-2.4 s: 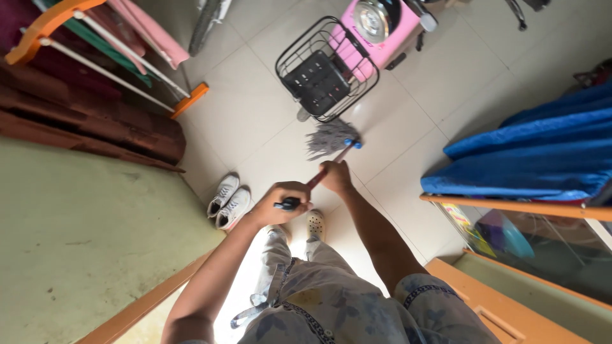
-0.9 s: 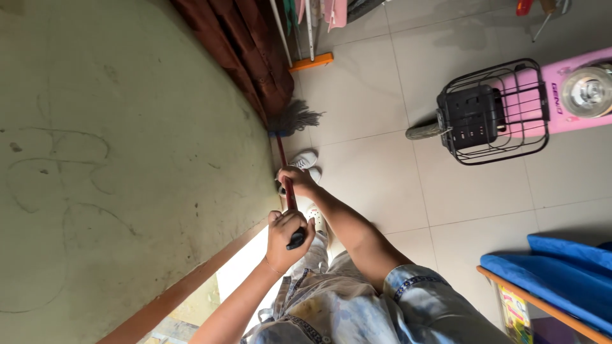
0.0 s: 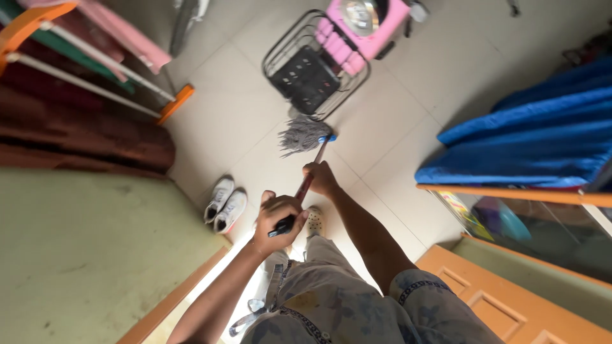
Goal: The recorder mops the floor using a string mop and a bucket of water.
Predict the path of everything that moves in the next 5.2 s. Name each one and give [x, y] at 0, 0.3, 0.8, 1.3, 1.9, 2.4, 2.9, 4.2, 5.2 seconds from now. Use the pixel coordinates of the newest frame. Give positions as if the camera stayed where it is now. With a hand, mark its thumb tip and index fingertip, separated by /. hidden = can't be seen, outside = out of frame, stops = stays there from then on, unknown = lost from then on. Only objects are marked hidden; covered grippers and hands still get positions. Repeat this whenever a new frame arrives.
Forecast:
grey string mop with red handle: [319, 156] [393, 153] [391, 161] [327, 155] [413, 215] [421, 227] [403, 244] outside [362, 326]
left hand: [306, 211]/[298, 220] [373, 208]/[364, 207] [349, 169]/[346, 166] [281, 159]/[266, 154] [365, 218]/[362, 213] [425, 239]/[418, 230] [385, 251]/[382, 236] outside/[303, 338] [328, 313]/[337, 303]
right hand: [305, 178]/[308, 179] [369, 168]/[369, 167] [355, 166]/[365, 157] [294, 157]/[297, 156] [372, 207]/[378, 205] [383, 209]/[388, 206] [364, 215]/[366, 217] [303, 327]/[300, 326] [351, 284]/[347, 284]

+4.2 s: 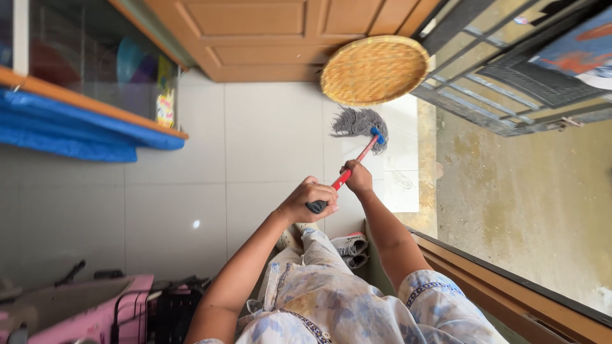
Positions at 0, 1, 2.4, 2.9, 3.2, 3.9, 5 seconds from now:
grey string mop with red handle: [363, 154] [283, 159] [328, 247] [363, 259] [362, 251] [187, 329] [342, 322]
left hand: [336, 209]/[325, 207] [281, 227]/[266, 231] [312, 329]/[300, 334] [344, 300]/[337, 301] [310, 326]/[297, 332] outside outside
right hand: [342, 169]/[344, 170] [275, 172]/[279, 174] [309, 248]/[316, 251] [361, 241]/[363, 238] [331, 236]/[335, 239] [203, 318]/[208, 312] [328, 311]/[333, 310]

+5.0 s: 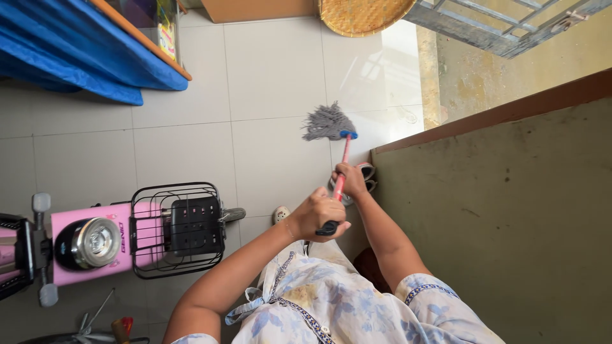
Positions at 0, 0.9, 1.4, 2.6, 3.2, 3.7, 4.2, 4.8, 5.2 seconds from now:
grey string mop with red handle: [345, 155] [319, 147] [226, 246] [354, 177] [317, 167] [358, 118] [340, 71] [382, 8] [424, 6]
left hand: [345, 225]/[332, 225] [304, 221]/[293, 225] [253, 326]/[240, 338] [307, 223]/[305, 226] [343, 234]/[328, 231] [327, 186]/[316, 179] [323, 104]/[313, 98] [372, 55]/[365, 50] [412, 27]/[403, 22]
right hand: [332, 174]/[337, 175] [303, 160]/[308, 161] [237, 252]/[240, 247] [328, 187]/[333, 180] [305, 179]/[310, 179] [336, 142]/[341, 142] [329, 93]/[325, 98] [361, 46]/[362, 47] [390, 46]/[393, 45]

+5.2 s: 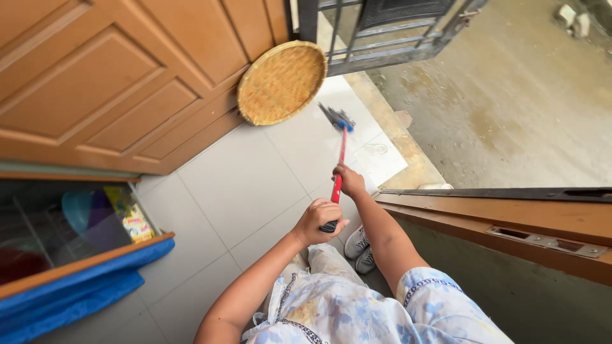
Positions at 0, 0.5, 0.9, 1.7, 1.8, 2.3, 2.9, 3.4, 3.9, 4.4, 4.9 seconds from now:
grey string mop with red handle: [342, 156] [376, 178] [356, 142] [386, 169] [394, 161] [369, 105] [397, 127] [422, 137] [397, 115] [346, 72] [341, 82]
left hand: [346, 222]/[336, 223] [366, 188]/[357, 188] [351, 186]/[342, 182] [364, 173]/[356, 170] [375, 153]/[367, 152] [371, 155]/[365, 153] [388, 167]/[382, 162] [397, 126]/[387, 124] [370, 125]/[361, 120] [350, 98]/[343, 100] [364, 124]/[355, 121]
right hand: [332, 176]/[334, 173] [368, 178]/[371, 178] [342, 166]/[345, 158] [358, 170]/[362, 168] [367, 155]/[371, 155] [349, 131]/[354, 123] [373, 147]/[375, 147] [388, 137]/[391, 138] [370, 131]/[370, 127] [334, 99]/[335, 94] [333, 120]/[334, 115]

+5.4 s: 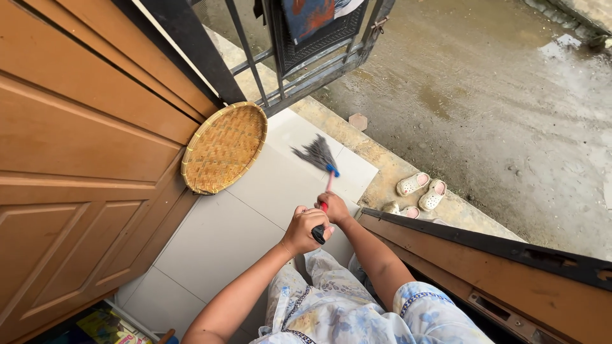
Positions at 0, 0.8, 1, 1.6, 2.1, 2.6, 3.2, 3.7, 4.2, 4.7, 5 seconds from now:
grey string mop with red handle: [329, 185] [288, 160] [267, 165] [297, 175] [345, 205] [331, 178] [279, 170] [334, 191] [380, 183] [332, 189] [310, 252]
left hand: [331, 229]/[322, 230] [296, 206]/[288, 212] [303, 209]/[290, 211] [315, 218]/[308, 220] [312, 212]/[307, 219] [285, 186]/[279, 197] [318, 221]/[309, 214] [319, 220]/[315, 220] [330, 172]/[329, 179] [314, 212]/[310, 215] outside
right hand: [314, 205]/[320, 206] [278, 181]/[284, 179] [272, 190]/[273, 182] [293, 201]/[298, 198] [316, 212]/[320, 212] [294, 182]/[300, 187] [286, 195]/[286, 189] [317, 208]/[320, 207] [344, 174]/[347, 177] [322, 172]/[332, 176] [281, 246]/[288, 237]

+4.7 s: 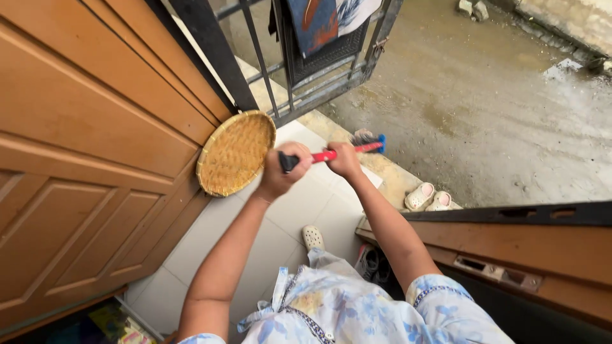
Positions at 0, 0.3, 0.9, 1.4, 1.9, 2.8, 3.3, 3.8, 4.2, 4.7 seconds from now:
grey string mop with red handle: [327, 156] [305, 195] [292, 269] [323, 296] [316, 241] [331, 167] [298, 162] [322, 170] [356, 187] [380, 175]
left hand: [309, 160]/[305, 164] [285, 268]/[272, 266] [302, 340]/[292, 343] outside [331, 325]/[321, 325] [308, 186]/[305, 191] [340, 199]/[326, 191] [350, 193]/[342, 196] [352, 208]/[347, 209] [337, 185]/[333, 186]
right hand: [321, 150]/[330, 154] [282, 206]/[289, 199] [281, 269]/[290, 269] [294, 277]/[300, 283] [306, 250]/[312, 249] [309, 178]/[314, 179] [302, 187]/[301, 179] [322, 191]/[325, 188] [347, 206]/[347, 204] [349, 169]/[354, 172]

